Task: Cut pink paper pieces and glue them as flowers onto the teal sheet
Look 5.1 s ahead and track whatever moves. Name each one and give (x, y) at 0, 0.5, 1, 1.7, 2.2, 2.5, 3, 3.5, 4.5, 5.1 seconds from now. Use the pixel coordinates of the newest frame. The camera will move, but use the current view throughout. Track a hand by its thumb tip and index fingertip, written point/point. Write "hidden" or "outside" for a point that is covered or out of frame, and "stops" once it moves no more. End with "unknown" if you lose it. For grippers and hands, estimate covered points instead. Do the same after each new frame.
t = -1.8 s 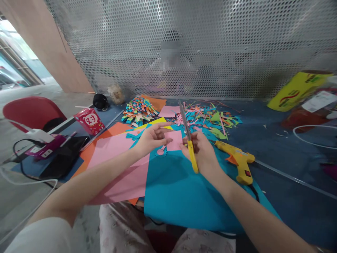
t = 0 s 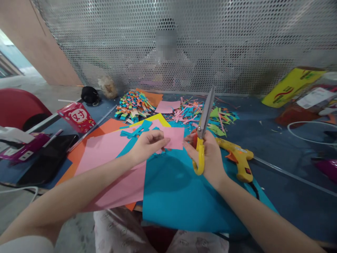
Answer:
yellow-handled scissors: (201, 137) (187, 144) (187, 144) (189, 143) (187, 145) (186, 148) stops
small pink paper piece: (173, 138) (159, 119) (163, 121) (157, 116) (146, 108) (151, 109) (155, 113) stops
left hand: (173, 140)/(163, 145) (162, 124)/(152, 133) (162, 129)/(159, 128) (155, 118)/(152, 111) (154, 117)/(146, 111) (153, 116)/(146, 107) (156, 121)/(146, 118) stops
right hand: (178, 141)/(193, 137) (173, 147)/(184, 146) (174, 147)/(185, 148) (175, 147)/(186, 147) (173, 151)/(185, 149) (171, 152)/(183, 150) (170, 152)/(182, 151) (171, 152)/(181, 152) (170, 153)/(184, 153) (170, 153)/(185, 155)

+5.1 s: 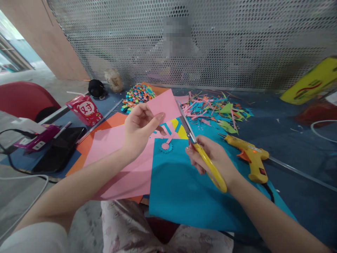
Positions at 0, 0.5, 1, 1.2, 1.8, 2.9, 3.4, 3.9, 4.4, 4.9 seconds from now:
small pink paper piece: (164, 107) (164, 106) (168, 110) (168, 110) (170, 113) (173, 116) (175, 118) (176, 121) (163, 107) (161, 106)
left hand: (167, 116)/(155, 114) (167, 116)/(155, 115) (171, 119)/(159, 117) (172, 118)/(159, 118) (174, 121)/(162, 119) (179, 125)/(166, 123) (181, 128)/(169, 126) (182, 129)/(169, 127) (168, 113)/(158, 121) (167, 113)/(154, 122)
right hand: (180, 149)/(194, 151) (179, 149)/(194, 151) (180, 148)/(196, 151) (180, 148)/(194, 151) (182, 146)/(196, 150) (181, 146)/(198, 151) (182, 145)/(194, 150) (185, 141)/(199, 148) (186, 143)/(199, 146) (183, 146)/(195, 148)

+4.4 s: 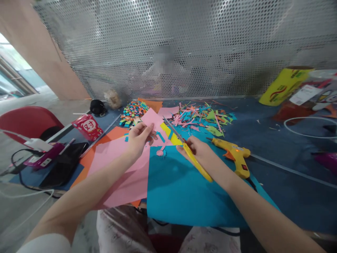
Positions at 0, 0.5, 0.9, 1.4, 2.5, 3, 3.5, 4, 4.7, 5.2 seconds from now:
small pink paper piece: (152, 119) (150, 119) (152, 121) (151, 121) (152, 121) (152, 121) (153, 121) (154, 122) (155, 123) (157, 125)
left hand: (156, 124)/(150, 131) (154, 124)/(147, 133) (156, 126)/(147, 133) (156, 125)/(147, 133) (157, 126)/(148, 134) (157, 127)/(147, 134) (158, 127)/(148, 134) (158, 128)/(148, 135) (160, 129)/(150, 136) (162, 131)/(152, 137)

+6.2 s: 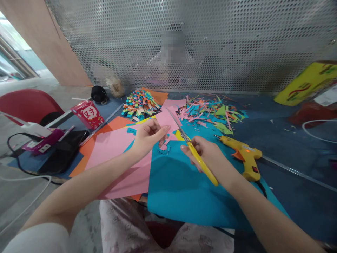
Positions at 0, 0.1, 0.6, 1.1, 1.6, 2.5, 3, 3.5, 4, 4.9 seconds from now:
small pink paper piece: (168, 121) (169, 123) (165, 123) (153, 111) (158, 114) (160, 116) (160, 115) (161, 117) stops
left hand: (173, 127)/(160, 134) (175, 128)/(161, 135) (172, 125)/(158, 132) (158, 114)/(151, 121) (163, 119)/(154, 126) (165, 121)/(155, 128) (165, 121)/(156, 128) (166, 122)/(156, 128) (166, 123)/(157, 128) (168, 124)/(158, 131)

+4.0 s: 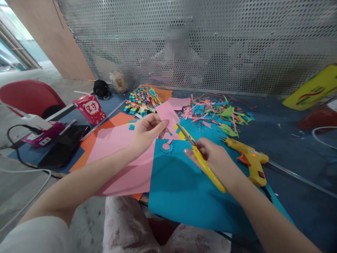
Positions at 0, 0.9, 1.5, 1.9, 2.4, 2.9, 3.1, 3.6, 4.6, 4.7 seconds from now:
small pink paper piece: (167, 115) (169, 117) (171, 120) (172, 121) (174, 123) (175, 125) (176, 127) (166, 115) stops
left hand: (172, 122)/(162, 127) (174, 124)/(163, 130) (176, 126)/(165, 131) (178, 128)/(165, 133) (180, 130)/(167, 135) (181, 131)/(167, 136) (182, 133)/(168, 139) (173, 121)/(163, 127) (171, 118)/(162, 119) (171, 119)/(163, 121)

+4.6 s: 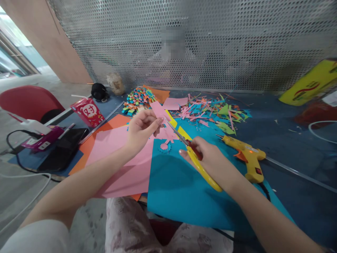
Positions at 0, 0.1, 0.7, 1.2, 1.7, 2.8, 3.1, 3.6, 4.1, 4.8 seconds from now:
small pink paper piece: (160, 113) (160, 115) (160, 115) (160, 114) (160, 115) (162, 118) (162, 119) (163, 118) (165, 120) (167, 122)
left hand: (166, 118)/(158, 119) (166, 119)/(159, 122) (167, 120)/(157, 124) (166, 120)/(157, 124) (166, 121)/(158, 125) (168, 122)/(158, 127) (167, 120)/(158, 127) (167, 121)/(158, 127) (169, 123)/(161, 130) (171, 125)/(163, 132)

